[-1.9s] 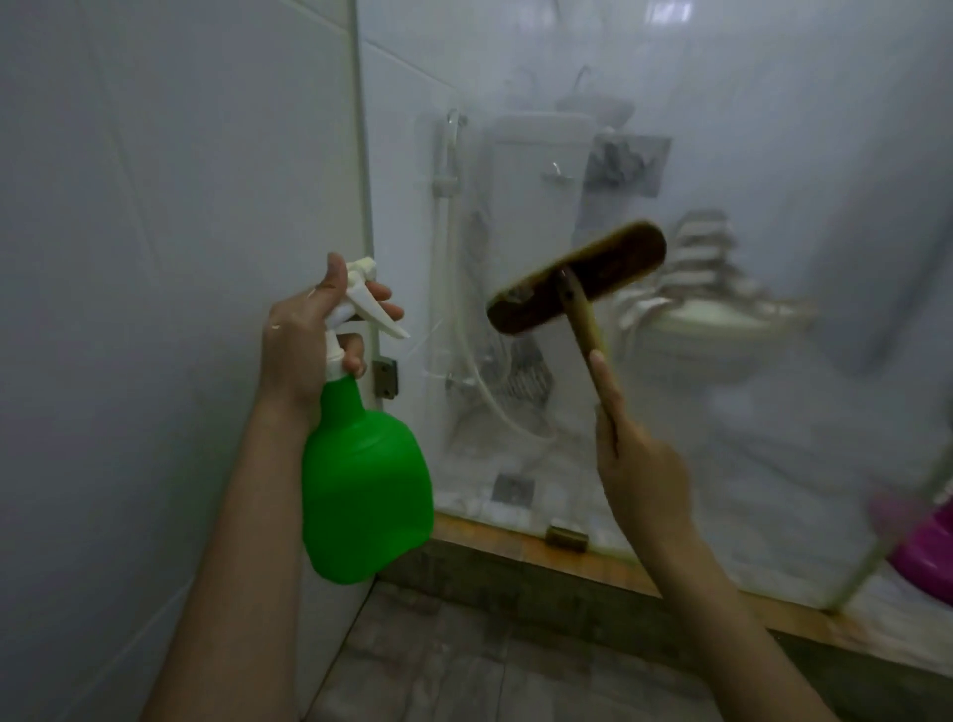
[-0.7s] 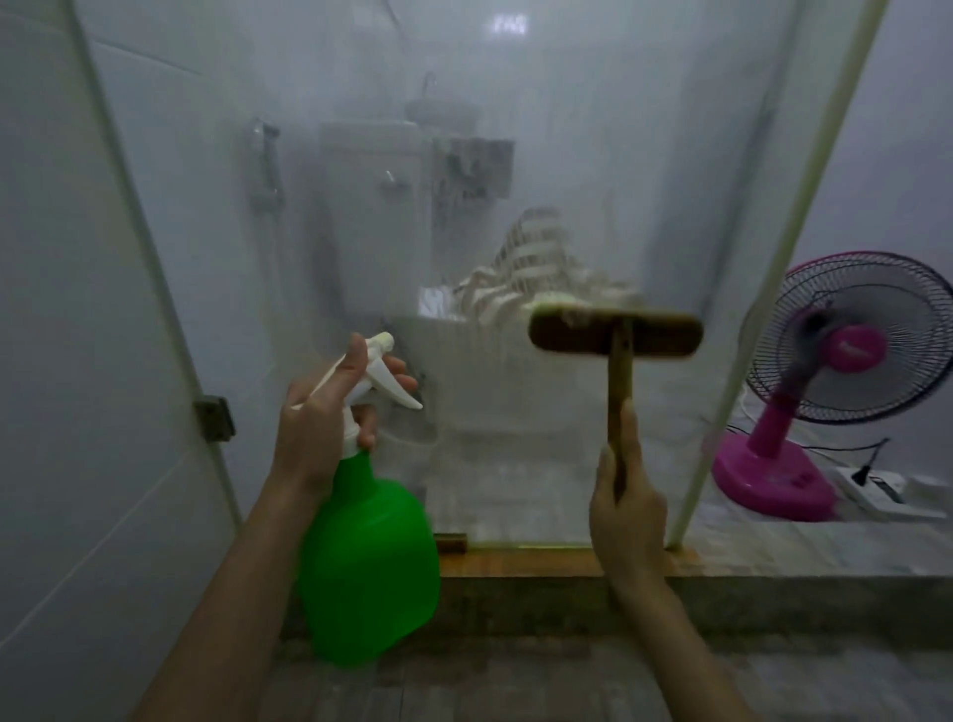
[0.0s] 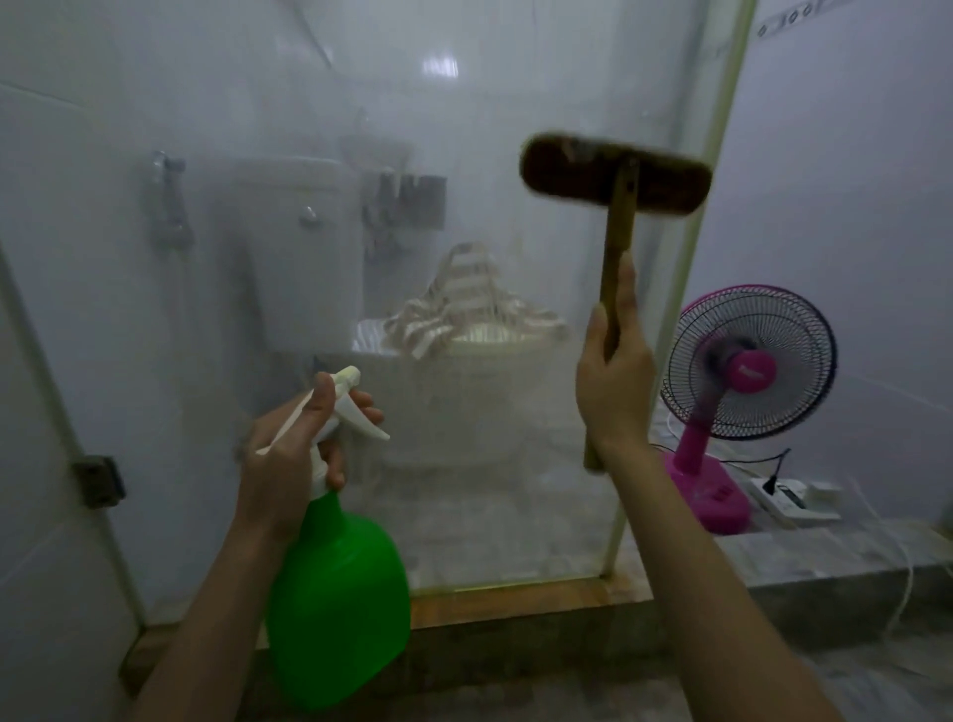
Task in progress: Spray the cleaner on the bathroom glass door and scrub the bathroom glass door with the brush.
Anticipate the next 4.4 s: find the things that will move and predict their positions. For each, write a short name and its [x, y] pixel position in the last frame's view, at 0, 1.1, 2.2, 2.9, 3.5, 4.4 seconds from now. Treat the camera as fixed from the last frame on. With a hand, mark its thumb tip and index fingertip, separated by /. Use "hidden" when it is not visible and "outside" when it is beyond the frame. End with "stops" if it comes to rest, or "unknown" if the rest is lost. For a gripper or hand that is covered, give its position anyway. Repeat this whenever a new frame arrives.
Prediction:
green spray bottle: [337, 573] [357, 561] [467, 720] outside outside outside
wooden scrub brush: [621, 211] [549, 328] [583, 536] [548, 468] [452, 474] [241, 503]
left hand: [323, 364]/[366, 399] [306, 305]/[377, 341] [436, 577]/[459, 575] [424, 582]/[453, 608] [325, 597]/[364, 627] outside/[199, 711]
right hand: [601, 311]/[633, 259] [582, 420]/[592, 359] [577, 627]/[590, 580] [556, 561]/[569, 518] [482, 567]/[483, 518] [345, 565]/[290, 519]

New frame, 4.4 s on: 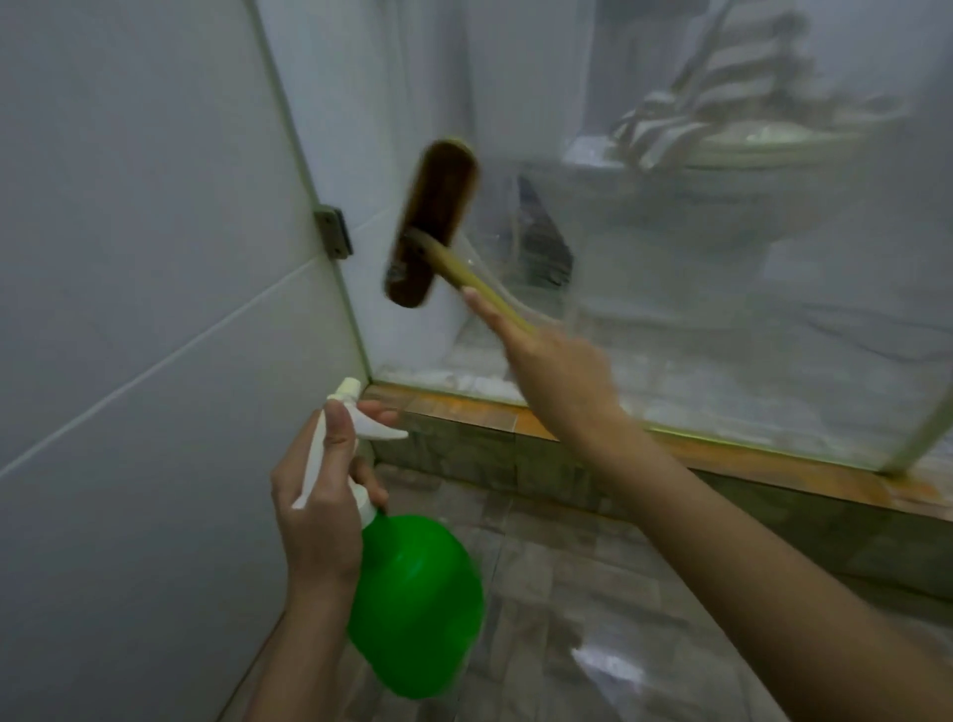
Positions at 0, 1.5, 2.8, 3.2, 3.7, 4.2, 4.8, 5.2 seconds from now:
green spray bottle: [410, 570] [450, 643] [623, 643] [650, 651] [658, 676] [639, 643] [587, 633] [535, 629]
wooden scrub brush: [439, 256] [471, 381] [777, 410] [900, 362] [871, 442] [817, 502] [729, 474] [798, 490]
left hand: [327, 399]/[388, 404] [396, 475]/[445, 480] [591, 473]/[635, 486] [616, 477]/[661, 493] [638, 492]/[669, 512] [663, 462]/[676, 524] [586, 437]/[609, 489] [524, 449]/[563, 466]
right hand: [536, 352]/[485, 283] [558, 437]/[500, 389] [791, 527]/[820, 467] [854, 482]/[905, 434] [837, 550]/[881, 502] [804, 583]/[842, 535] [712, 462]/[701, 510] [782, 465]/[771, 511]

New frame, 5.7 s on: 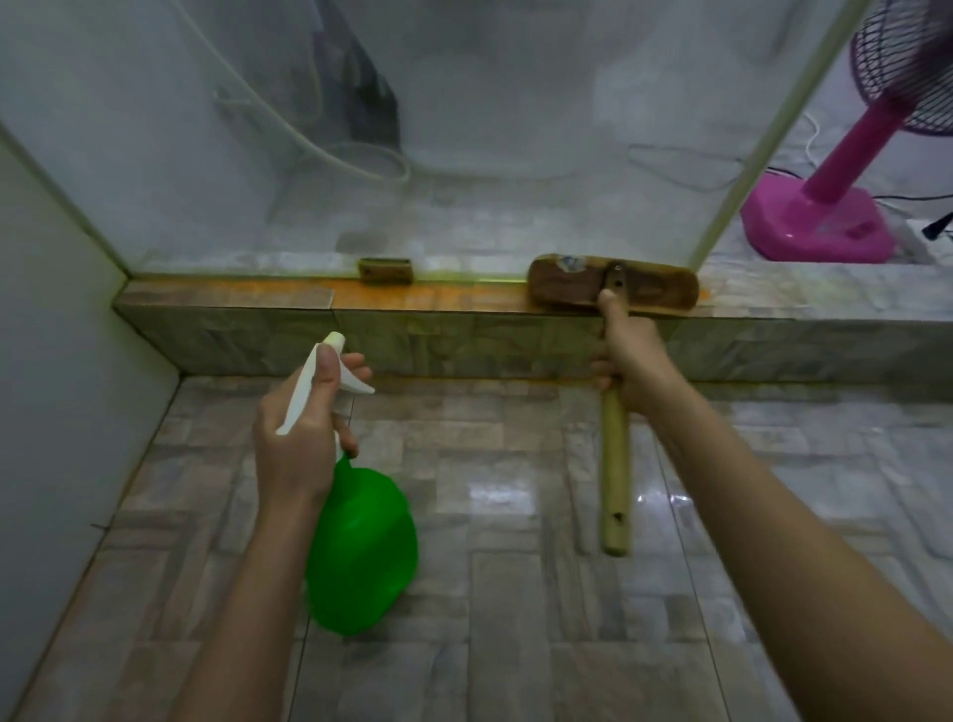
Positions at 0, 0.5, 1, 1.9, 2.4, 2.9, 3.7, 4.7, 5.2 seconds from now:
green spray bottle: [359, 518] [300, 537] [174, 532] [17, 567] [84, 546] [83, 554] [92, 555] [210, 530] [308, 484]
wooden scrub brush: [615, 313] [655, 315] [437, 307] [186, 262] [174, 239] [192, 243] [153, 248] [407, 191] [449, 101]
left hand: [317, 338]/[360, 346] [232, 367]/[274, 353] [81, 360]/[147, 356] outside outside/[60, 379] outside/[53, 372] outside/[51, 374] [99, 343]/[186, 323] [229, 298]/[304, 295]
right hand: [601, 289]/[597, 331] [640, 298]/[629, 339] [423, 299]/[412, 350] [179, 283]/[202, 300] [210, 266]/[233, 243] [304, 281]/[243, 209] [269, 275]/[138, 216] [475, 310]/[461, 240] [489, 246]/[503, 166]

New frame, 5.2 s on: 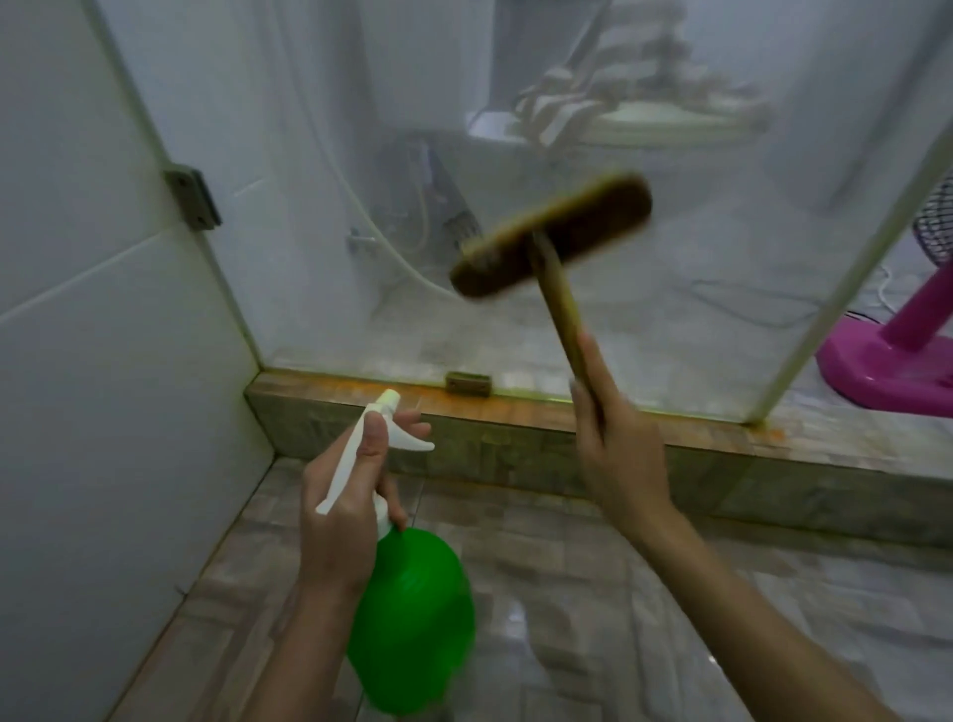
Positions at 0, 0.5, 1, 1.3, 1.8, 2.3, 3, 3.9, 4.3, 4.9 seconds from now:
green spray bottle: [407, 584] [471, 586] [517, 602] [560, 580] [589, 452] [557, 130] hidden hidden hidden hidden
wooden scrub brush: [549, 271] [645, 319] [779, 368] [776, 335] [786, 133] outside hidden hidden hidden hidden
left hand: [373, 414]/[425, 414] [449, 411]/[491, 413] [497, 415]/[544, 413] [530, 384]/[592, 391] [542, 198]/[619, 222] outside unknown
right hand: [573, 381]/[590, 320] [648, 436]/[674, 378] [748, 471]/[787, 422] [748, 454]/[788, 402] [759, 301]/[802, 233] [860, 22]/outside unknown

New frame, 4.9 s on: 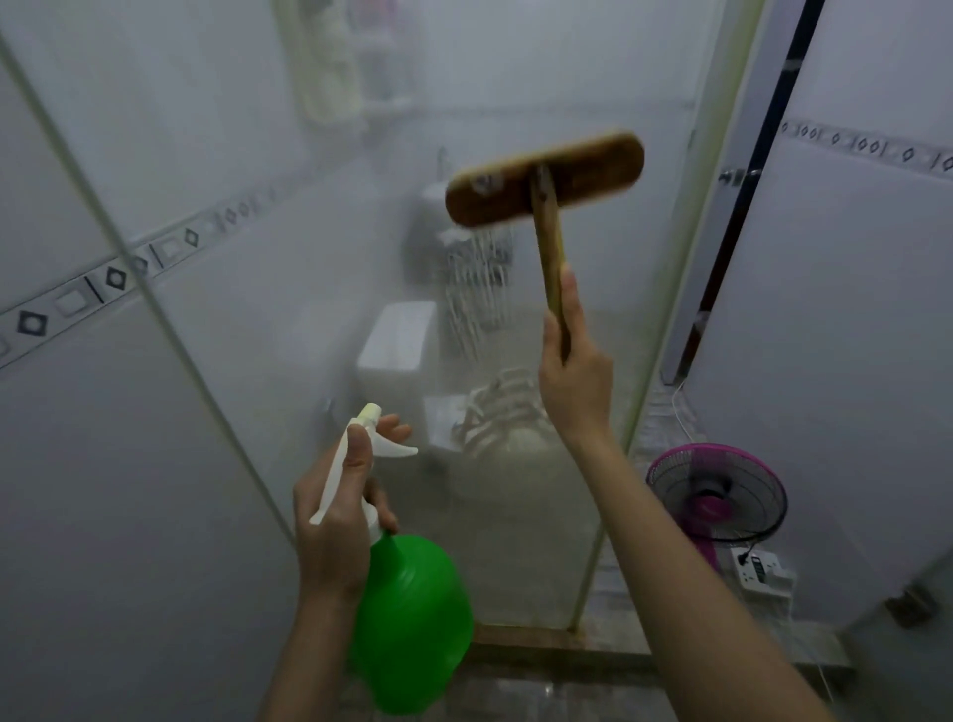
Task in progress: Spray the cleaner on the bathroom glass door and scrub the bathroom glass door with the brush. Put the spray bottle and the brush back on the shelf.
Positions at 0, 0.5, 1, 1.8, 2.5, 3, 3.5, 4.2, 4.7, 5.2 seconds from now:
green spray bottle: [407, 587] [445, 564] [456, 560] [235, 548] [134, 579] [291, 572] [435, 585] outside outside hidden
wooden scrub brush: [546, 213] [592, 228] [636, 188] [417, 281] [203, 254] [271, 296] [349, 291] [499, 378] [467, 551] hidden
left hand: [352, 428]/[387, 408] [400, 405]/[431, 396] [419, 396]/[457, 390] [159, 385]/[227, 373] [21, 441]/[104, 423] [162, 458]/[195, 444] [320, 491]/[295, 488] [508, 664]/[446, 606] unknown
right hand: [550, 319]/[574, 270] [595, 331]/[619, 285] [628, 300]/[658, 252] [447, 372]/[452, 321] [272, 334]/[257, 282] [327, 369]/[313, 320] [389, 376]/[373, 328] [535, 438]/[524, 395] [528, 598]/[497, 542] outside

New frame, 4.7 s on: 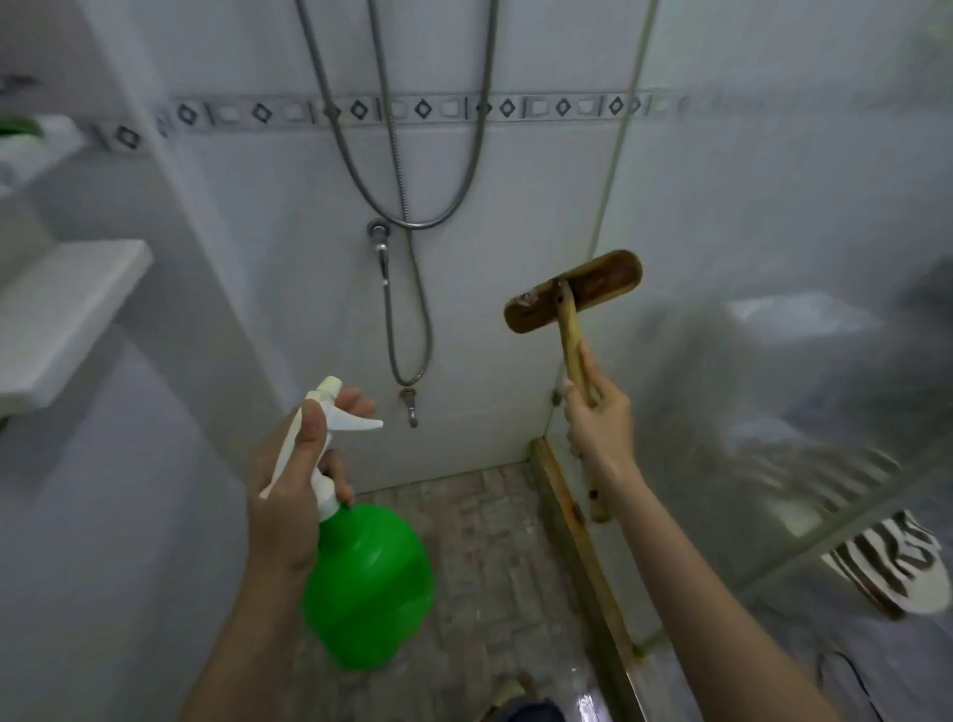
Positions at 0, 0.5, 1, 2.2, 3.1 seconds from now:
green spray bottle: [360, 555] outside outside hidden hidden
wooden scrub brush: [567, 316] [204, 412] outside hidden outside
left hand: [309, 400]/[348, 382] outside unknown
right hand: [567, 379]/[587, 339] [259, 466]/[248, 421] outside outside outside

